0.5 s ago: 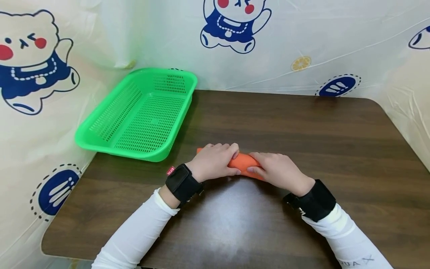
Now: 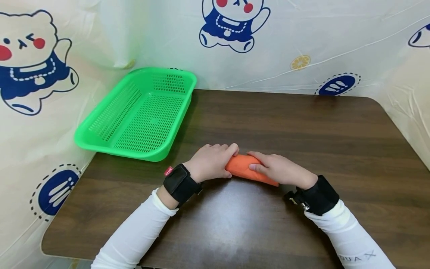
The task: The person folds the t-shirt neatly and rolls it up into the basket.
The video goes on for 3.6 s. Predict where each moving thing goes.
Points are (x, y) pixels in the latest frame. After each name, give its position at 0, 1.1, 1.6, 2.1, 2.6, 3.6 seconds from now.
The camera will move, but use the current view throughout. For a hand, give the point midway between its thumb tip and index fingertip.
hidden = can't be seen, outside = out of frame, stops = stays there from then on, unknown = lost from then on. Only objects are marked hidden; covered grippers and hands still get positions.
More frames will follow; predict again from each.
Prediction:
orange t-shirt: (243, 166) (243, 165) (244, 165) (239, 139) (138, 102) (132, 136)
left hand: (226, 167) (219, 165) (217, 164) (207, 139) (111, 101) (109, 134)
right hand: (242, 160) (249, 169) (253, 170) (249, 143) (161, 110) (141, 143)

